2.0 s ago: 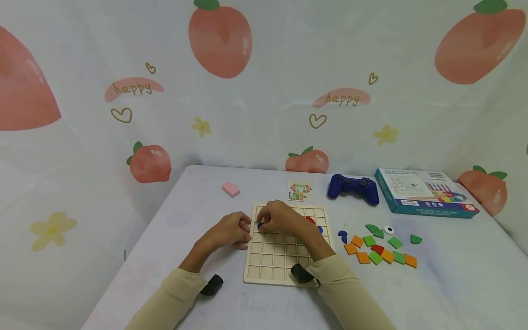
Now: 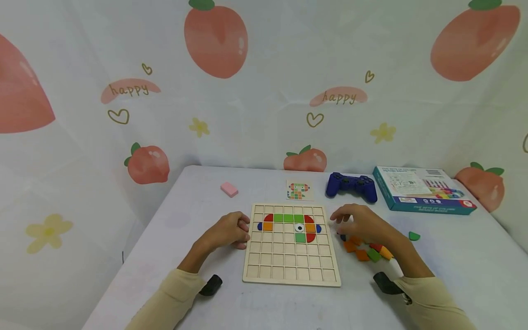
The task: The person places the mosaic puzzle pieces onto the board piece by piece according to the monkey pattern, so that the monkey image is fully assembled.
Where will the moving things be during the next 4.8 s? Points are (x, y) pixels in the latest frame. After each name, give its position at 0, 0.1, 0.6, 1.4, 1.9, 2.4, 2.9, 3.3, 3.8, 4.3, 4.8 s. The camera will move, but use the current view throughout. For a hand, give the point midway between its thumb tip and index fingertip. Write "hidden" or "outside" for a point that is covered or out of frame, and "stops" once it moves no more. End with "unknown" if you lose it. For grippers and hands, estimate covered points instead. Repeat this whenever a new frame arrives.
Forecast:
white eye tile: hidden hidden hidden (388, 227) (389, 227) (386, 224) (363, 221) (338, 222) (312, 221) (291, 224) (279, 226)
right hand: (331, 227) (338, 227) (363, 224) (386, 227) (388, 230) (386, 227) (360, 225) (335, 226) (308, 223) (287, 227) (276, 229)

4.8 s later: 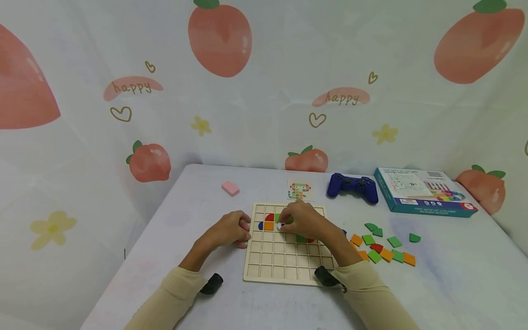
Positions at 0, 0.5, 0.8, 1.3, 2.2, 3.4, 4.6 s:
red quarter-circle tile: (376, 247) (376, 247) (376, 247) (376, 247) (376, 247) (376, 247) (383, 236)
right hand: (277, 229) (275, 230) (275, 229) (291, 227) (335, 221) (368, 227) (381, 235)

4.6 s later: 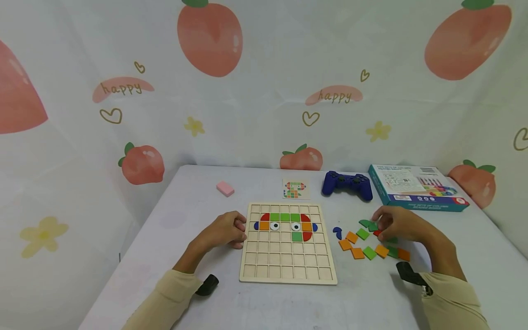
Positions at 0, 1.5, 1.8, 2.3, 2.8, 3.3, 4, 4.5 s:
red quarter-circle tile: (378, 233) (363, 221) (344, 223) (317, 226) (294, 228) (272, 233) (264, 234) (263, 234)
right hand: (376, 232) (361, 225) (339, 227) (313, 229) (290, 232) (269, 237) (260, 237) (261, 238)

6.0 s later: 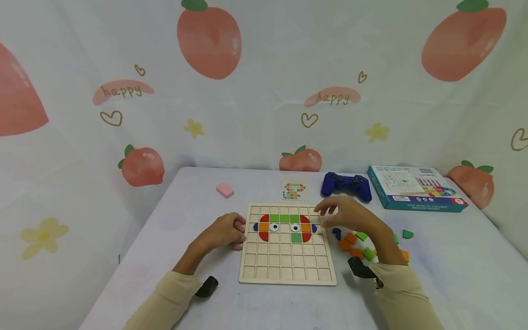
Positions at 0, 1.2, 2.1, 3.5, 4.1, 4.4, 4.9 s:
light green square tile: (361, 236) (361, 236) (352, 226) (292, 226) (280, 236) (277, 237) (275, 237)
right hand: (316, 220) (357, 233) (350, 229) (290, 228) (277, 239) stops

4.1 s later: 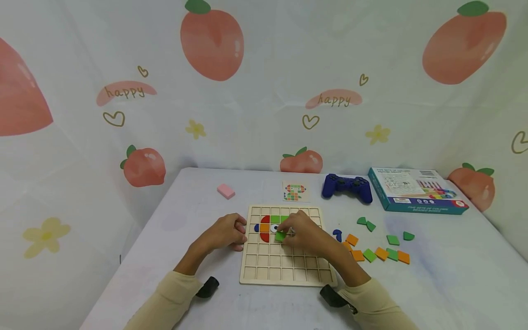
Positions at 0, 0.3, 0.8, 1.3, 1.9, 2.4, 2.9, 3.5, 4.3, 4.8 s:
orange square tile: (351, 239) (351, 239) (351, 239) (351, 239) (351, 239) (351, 239) (351, 239) (356, 240) (337, 237) (311, 238)
right hand: (277, 240) (275, 242) (274, 242) (273, 240) (302, 230) (336, 237) (348, 241) (352, 244) (333, 241) (307, 240)

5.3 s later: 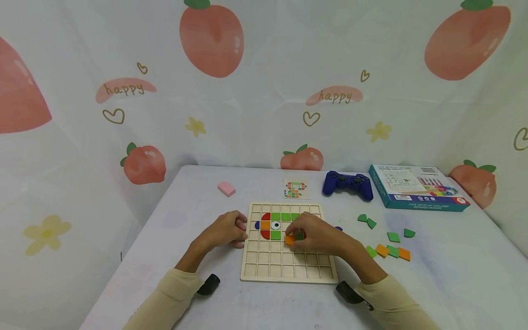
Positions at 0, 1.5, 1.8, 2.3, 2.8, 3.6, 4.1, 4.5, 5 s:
orange square tile: (290, 240) (275, 246) stops
orange square tile: (346, 244) (346, 244) (346, 244) (346, 244) (346, 244) (345, 240) (339, 237) (333, 236) (316, 238)
right hand: (286, 244) (280, 246) (296, 244) (327, 239) (339, 244) (341, 244) (336, 241) (328, 240) (312, 242)

